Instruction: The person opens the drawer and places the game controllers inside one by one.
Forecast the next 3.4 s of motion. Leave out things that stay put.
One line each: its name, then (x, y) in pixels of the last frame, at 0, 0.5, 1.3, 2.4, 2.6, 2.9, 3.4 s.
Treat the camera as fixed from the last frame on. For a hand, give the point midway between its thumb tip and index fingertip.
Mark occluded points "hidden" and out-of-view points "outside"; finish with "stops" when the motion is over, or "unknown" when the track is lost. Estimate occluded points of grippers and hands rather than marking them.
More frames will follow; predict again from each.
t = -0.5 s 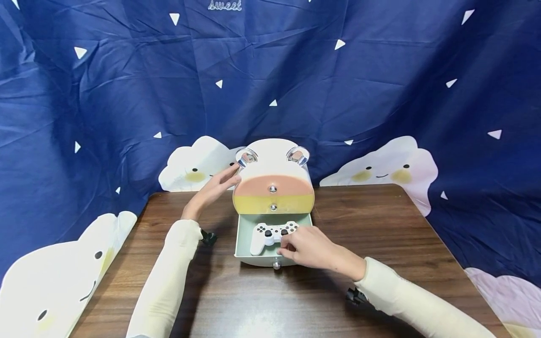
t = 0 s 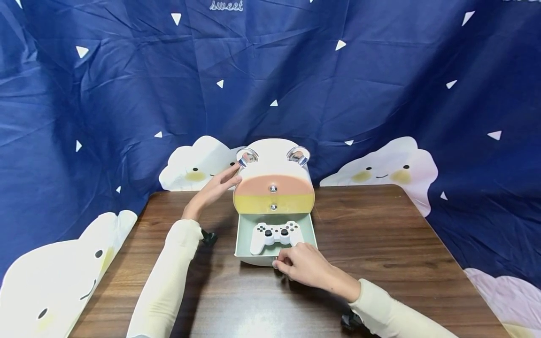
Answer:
light green drawer with silver knob: (276, 256) (276, 256) (276, 253) (275, 233) (275, 230) (274, 225) (273, 219)
white game controller: (277, 235) (277, 235) (277, 232) (276, 220) (276, 218) (275, 217) hidden
right hand: (283, 266) (286, 273) (285, 269) (283, 245) (283, 241) (283, 235) (281, 229)

